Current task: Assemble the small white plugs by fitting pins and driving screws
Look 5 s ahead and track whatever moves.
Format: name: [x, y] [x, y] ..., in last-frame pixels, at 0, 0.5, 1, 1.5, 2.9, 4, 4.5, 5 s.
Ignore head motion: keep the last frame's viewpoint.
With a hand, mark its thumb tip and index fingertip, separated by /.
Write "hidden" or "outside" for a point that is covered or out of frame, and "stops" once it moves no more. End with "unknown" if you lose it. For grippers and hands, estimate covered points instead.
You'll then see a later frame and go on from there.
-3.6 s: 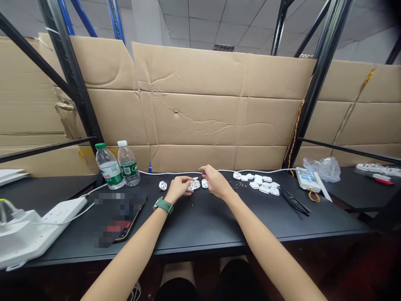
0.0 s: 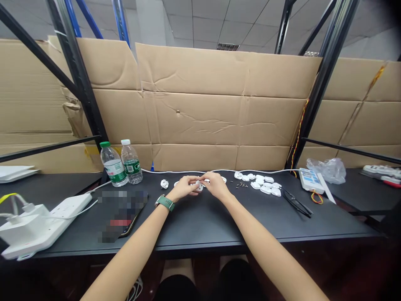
small screwdriver: [201, 189] [206, 181] hidden hidden [205, 184] [210, 163] [206, 181] [204, 182]
right hand: [201, 182]/[198, 181] [201, 182]/[198, 182] [203, 180]/[200, 180] [203, 182]/[198, 182] [204, 184]/[201, 186] [211, 169]/[211, 170] [202, 184]/[199, 184] [203, 185]/[199, 184]

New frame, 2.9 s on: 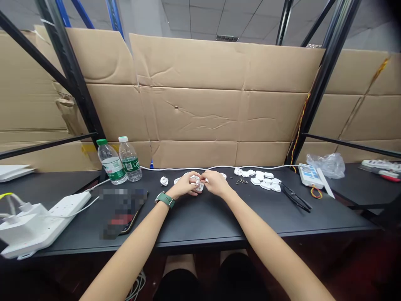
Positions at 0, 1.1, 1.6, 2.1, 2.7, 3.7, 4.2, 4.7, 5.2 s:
small screwdriver: [204, 181] [209, 159] [205, 178] [204, 178] [205, 180] [210, 167] [208, 168] stops
right hand: [204, 181]/[201, 182] [211, 165]/[211, 167] [201, 181]/[199, 181] [202, 182]/[199, 180] [203, 182]/[198, 181] [212, 163]/[211, 165] [208, 167]/[207, 169] stops

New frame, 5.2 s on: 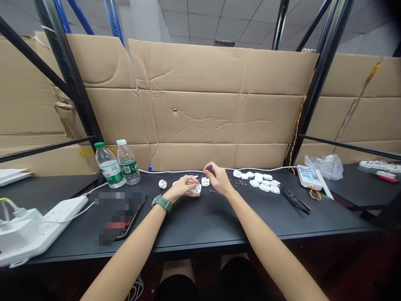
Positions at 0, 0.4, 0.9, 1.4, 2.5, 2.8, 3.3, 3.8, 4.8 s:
small screwdriver: [206, 171] [206, 172] [204, 173] [206, 171] [211, 179] [211, 180] [211, 179] [211, 180] [210, 172]
right hand: [205, 171]/[204, 172] [205, 172]/[204, 173] [204, 174]/[203, 175] [208, 170]/[207, 172] [201, 186]/[199, 187] [200, 186]/[200, 187] [204, 186]/[200, 187] [204, 186]/[195, 184] [210, 173]/[206, 168]

